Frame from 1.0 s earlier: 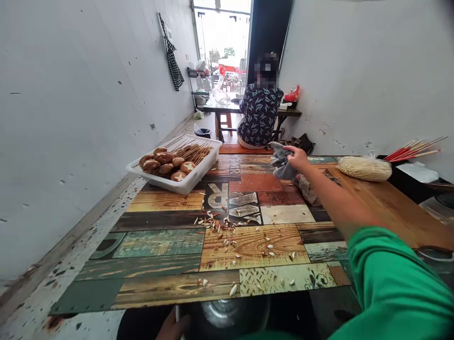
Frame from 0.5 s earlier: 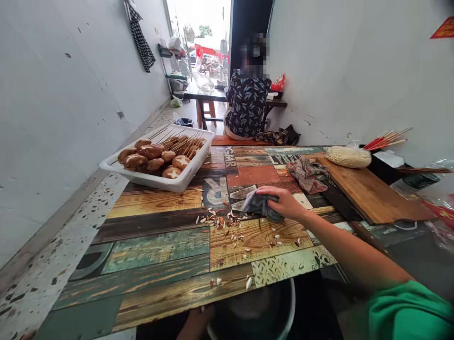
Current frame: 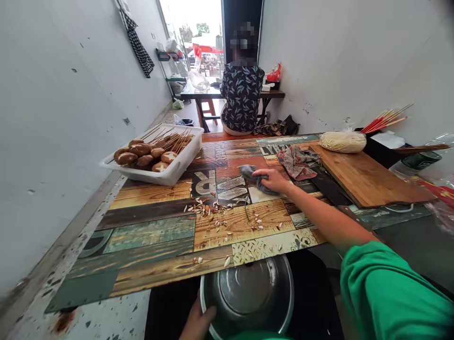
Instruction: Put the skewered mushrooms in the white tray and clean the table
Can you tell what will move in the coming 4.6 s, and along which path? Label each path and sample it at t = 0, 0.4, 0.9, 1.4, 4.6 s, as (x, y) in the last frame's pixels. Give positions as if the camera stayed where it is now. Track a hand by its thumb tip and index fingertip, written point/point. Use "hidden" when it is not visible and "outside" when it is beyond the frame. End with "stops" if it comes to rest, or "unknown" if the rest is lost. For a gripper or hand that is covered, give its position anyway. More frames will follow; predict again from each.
grey cleaning cloth: (257, 178) (291, 190) (231, 274) (228, 188) (180, 289)
stainless steel bowl: (246, 296) (249, 299) (244, 313) (228, 317) (213, 334)
right hand: (263, 182)/(251, 177) (290, 189)/(285, 180) (245, 265)/(231, 250) (239, 195)/(234, 190) (209, 273)/(175, 285)

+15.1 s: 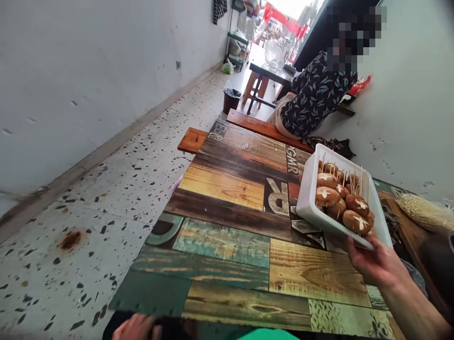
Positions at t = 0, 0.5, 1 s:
white tray of skewered mushrooms: hidden (361, 187) (180, 80)

